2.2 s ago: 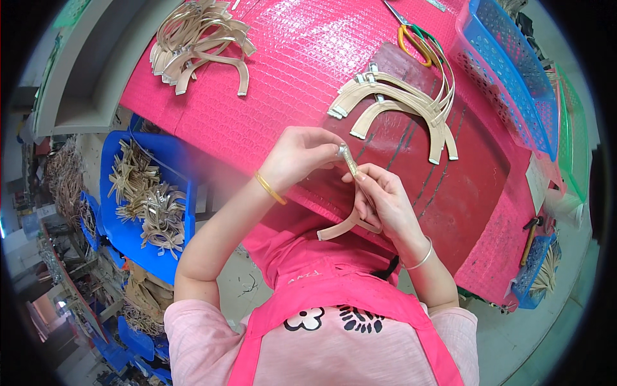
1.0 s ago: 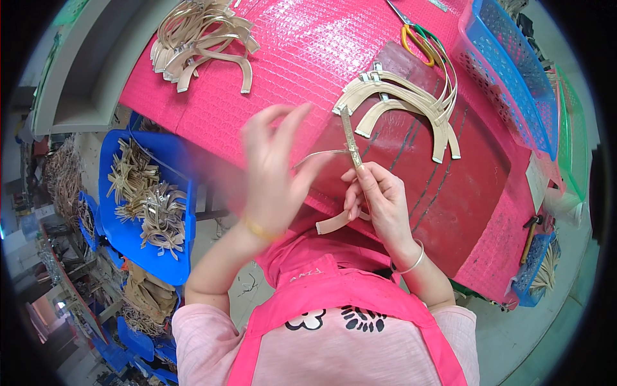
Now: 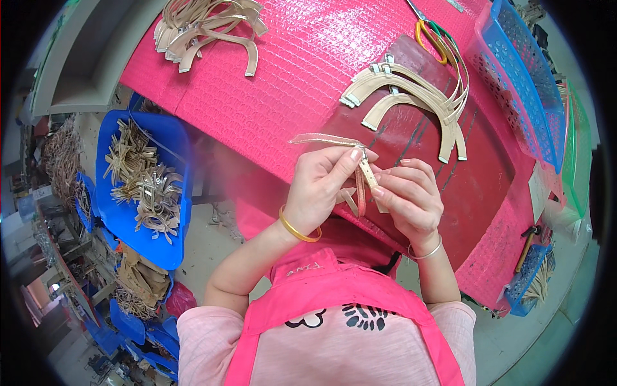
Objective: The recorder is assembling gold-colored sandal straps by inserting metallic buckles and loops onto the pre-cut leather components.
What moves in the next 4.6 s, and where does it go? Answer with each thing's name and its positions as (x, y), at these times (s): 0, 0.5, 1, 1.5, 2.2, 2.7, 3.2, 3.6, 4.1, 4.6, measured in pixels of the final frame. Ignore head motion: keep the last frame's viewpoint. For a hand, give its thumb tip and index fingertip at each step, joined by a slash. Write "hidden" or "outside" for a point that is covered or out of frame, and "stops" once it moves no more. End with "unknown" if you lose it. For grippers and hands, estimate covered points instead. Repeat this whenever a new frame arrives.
gold sandal strap with buckle: (359, 166) (338, 147) (334, 145) (320, 141) (306, 136) (216, 40) (226, 44) (226, 44) hidden hidden
gold sandal strap with buckle: (413, 89) (413, 89) (413, 89) (413, 89) (413, 89) (413, 89) (428, 108) (424, 114) (359, 183) (360, 191)
left hand: (353, 149)/(371, 155) (352, 165)/(351, 173) (328, 155)/(305, 104) (335, 150)/(335, 136) (323, 154)/(328, 142) (204, 33)/(205, 17) (383, 82)/(387, 71) (374, 79)/(380, 71) (324, 125)/(323, 114) (357, 135)/(366, 134)
right hand: (371, 200)/(373, 189) (372, 140)/(368, 141) (359, 161)/(354, 152) (351, 148)/(367, 162) (324, 103)/(326, 108) (393, 95)/(387, 87) (471, 109)/(468, 98) (457, 139)/(443, 116) (449, 278)/(440, 277) (364, 150)/(350, 156)

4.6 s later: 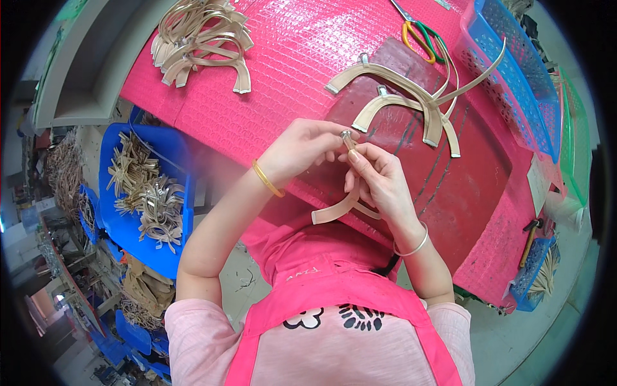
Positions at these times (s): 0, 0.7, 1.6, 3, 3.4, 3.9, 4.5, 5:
gold sandal strap with buckle: (353, 193) (342, 190) (337, 186) (321, 180) (335, 181) (349, 182) (354, 157) (350, 157)
left hand: (345, 138)/(355, 137) (336, 139)/(344, 129) (328, 144)/(340, 131) (314, 137)/(328, 125) (319, 132)/(332, 123) (349, 159)/(362, 160) (357, 154)/(378, 154) (351, 155)/(372, 154)
right hand: (353, 153)/(341, 160) (354, 156)/(341, 170) (339, 150)/(328, 165) (327, 139)/(314, 152) (335, 151)/(321, 166) (365, 167)/(355, 152) (372, 207)/(373, 202) (369, 218)/(368, 212)

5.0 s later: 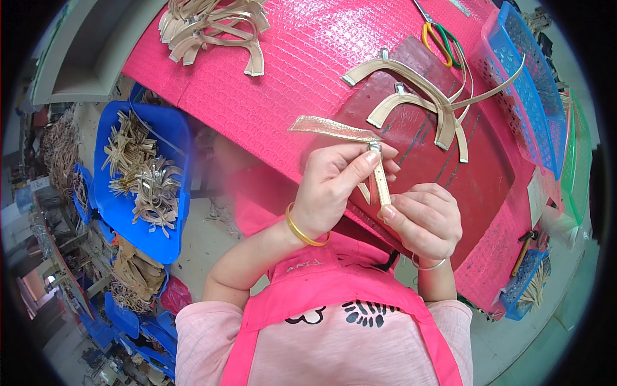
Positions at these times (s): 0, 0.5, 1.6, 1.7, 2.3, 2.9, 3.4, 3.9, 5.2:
gold sandal strap with buckle: (371, 152) (347, 141) (330, 138) (332, 138) (292, 139) (243, 3) (252, 11) hidden hidden
gold sandal strap with buckle: (420, 80) (420, 80) (420, 80) (420, 80) (420, 80) (420, 80) (436, 94) (418, 175) (378, 164)
left hand: (373, 151)/(392, 152) (359, 162)/(365, 164) (345, 154)/(342, 141) (349, 154)/(346, 145) (299, 117)/(303, 99) (239, 6)/outside (405, 71)/(416, 49) (399, 171)/(398, 166) (350, 114)/(350, 107)
right hand: (383, 216)/(386, 211) (383, 148)/(381, 138) (366, 151)/(375, 165) (363, 138)/(368, 151) (290, 63)/(288, 68) (446, 114)/(442, 102) (472, 114)/(474, 108) (424, 182)/(419, 181) (414, 222)/(413, 214)

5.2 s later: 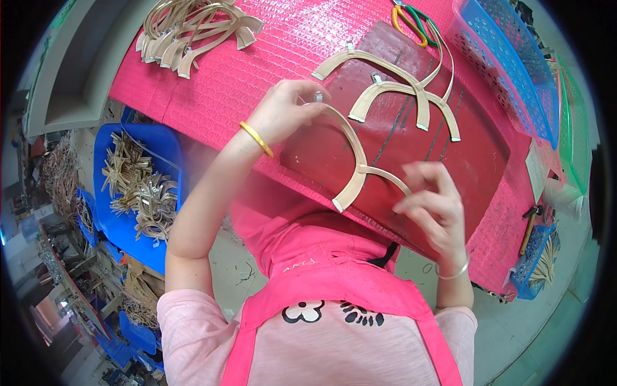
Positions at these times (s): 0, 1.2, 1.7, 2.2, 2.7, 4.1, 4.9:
gold sandal strap with buckle: (358, 154) (349, 174) (365, 173) (362, 132) (358, 128) (320, 125) (307, 114)
left hand: (324, 108)/(325, 101) (335, 130)/(345, 121) (371, 144)/(375, 151) (375, 136)/(391, 142) (367, 138)/(384, 139) (330, 135)/(328, 120) (328, 133)/(322, 125)
right hand: (401, 209)/(399, 201) (347, 142)/(335, 158) (375, 163)/(374, 143) (396, 183)/(389, 170) (397, 183)/(398, 171) (363, 120)/(357, 123) (334, 105)/(335, 112)

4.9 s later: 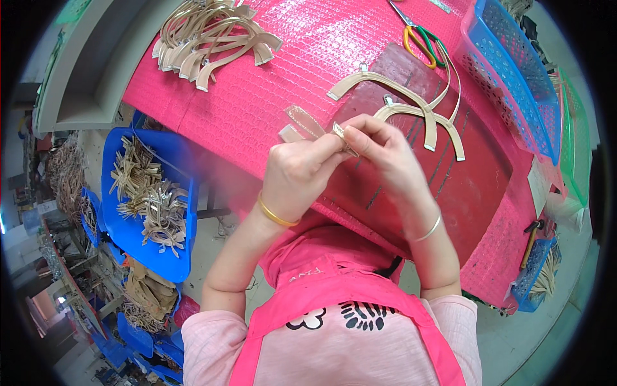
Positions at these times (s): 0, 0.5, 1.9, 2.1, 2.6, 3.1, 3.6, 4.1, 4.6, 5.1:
gold sandal strap with buckle: (323, 135) (309, 115) (228, 64) (228, 64) hidden hidden hidden hidden hidden hidden
gold sandal strap with buckle: (400, 88) (400, 88) (364, 170) (380, 169) (370, 178) (365, 183) (365, 189) (377, 171) (390, 169) (381, 153)
left hand: (342, 154)/(337, 147) (262, 82)/(270, 67) (330, 109)/(328, 102) (356, 113)/(350, 111) (353, 120)/(357, 127) (342, 120)/(348, 122) (355, 135)/(364, 130) (342, 138)/(335, 128) (395, 163)/(403, 166) (386, 156)/(398, 158)
right hand: (350, 129)/(350, 135) (299, 59)/(295, 62) (451, 269)/(446, 262) (436, 208)/(431, 200) (380, 144)/(366, 148) (420, 179)/(411, 186) (367, 136)/(357, 143) (378, 156)/(360, 152) (413, 161)/(413, 146) (400, 200)/(398, 193)

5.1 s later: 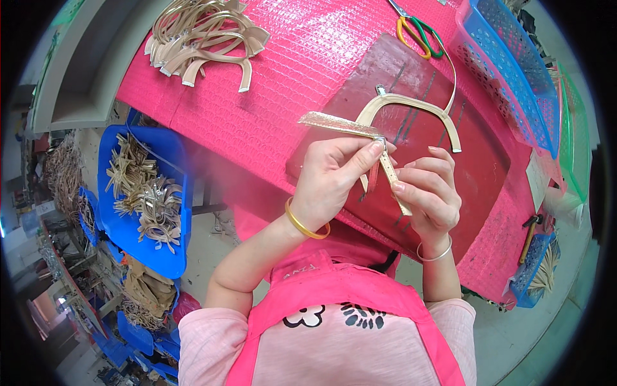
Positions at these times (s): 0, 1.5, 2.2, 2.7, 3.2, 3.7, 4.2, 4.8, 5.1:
gold sandal strap with buckle: (371, 143) (347, 139) (311, 132) (305, 130) (252, 49) (217, 63) stops
gold sandal strap with buckle: (415, 102) (415, 102) (415, 102) (415, 102) (415, 102) (413, 114) (356, 153) (362, 162) (357, 150)
left hand: (377, 145)/(389, 147) (352, 166)/(355, 147) (323, 143)/(322, 133) (326, 156)/(329, 139) (206, 57)/(207, 48) (375, 108)/(376, 93) (323, 114)/(326, 108) (328, 106)/(342, 118) (325, 115)/(333, 110)
right hand: (392, 191)/(390, 183) (378, 149)/(375, 136) (349, 132)/(349, 148) (313, 108)/(318, 117) (335, 67)/(325, 65) (471, 120)/(470, 116) (428, 268)/(419, 261) (349, 128)/(340, 129) (376, 120)/(369, 121)

